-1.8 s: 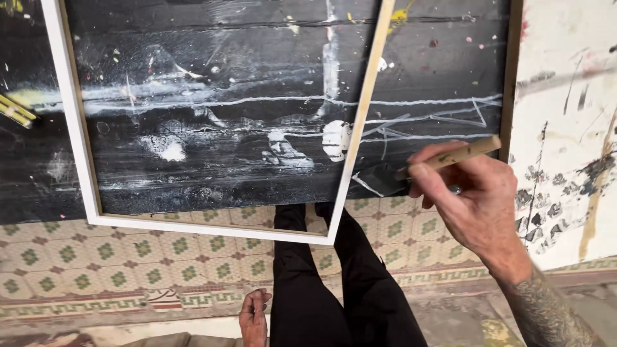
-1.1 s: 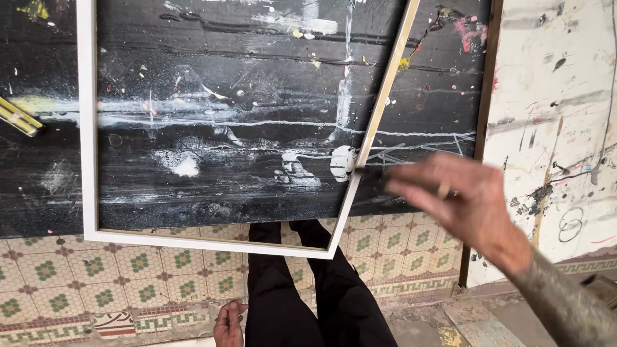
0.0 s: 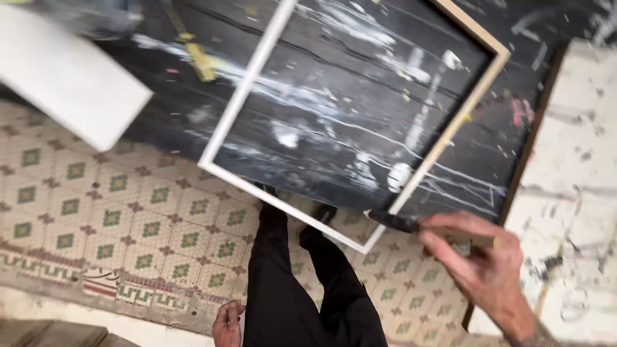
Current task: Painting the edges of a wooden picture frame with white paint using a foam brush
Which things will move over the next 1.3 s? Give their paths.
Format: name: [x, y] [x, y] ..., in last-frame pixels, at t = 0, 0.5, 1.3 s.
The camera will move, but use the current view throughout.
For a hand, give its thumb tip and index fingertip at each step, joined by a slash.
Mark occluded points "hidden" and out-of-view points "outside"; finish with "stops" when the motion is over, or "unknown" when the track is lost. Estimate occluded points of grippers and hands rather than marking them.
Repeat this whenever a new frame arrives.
foam brush with wooden handle: [427, 228] [48, 104] outside
left hand: [232, 302]/[239, 303] [167, 292]/[179, 292] [142, 307]/[155, 305]
right hand: [421, 238]/[423, 222] [42, 117]/[59, 109] outside

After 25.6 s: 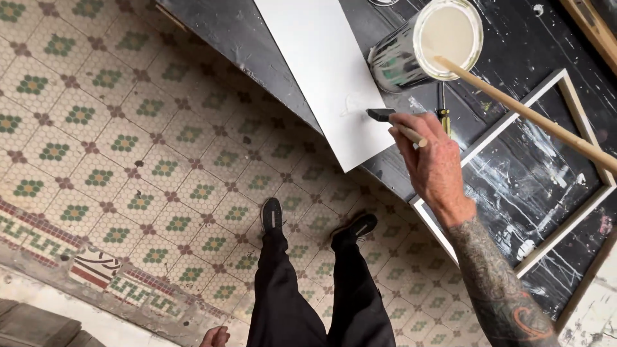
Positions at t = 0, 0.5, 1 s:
foam brush with wooden handle: [396, 123] [376, 110] [439, 166]
right hand: [392, 131]/[393, 116] [374, 120]/[374, 105] [457, 166]/[437, 162]

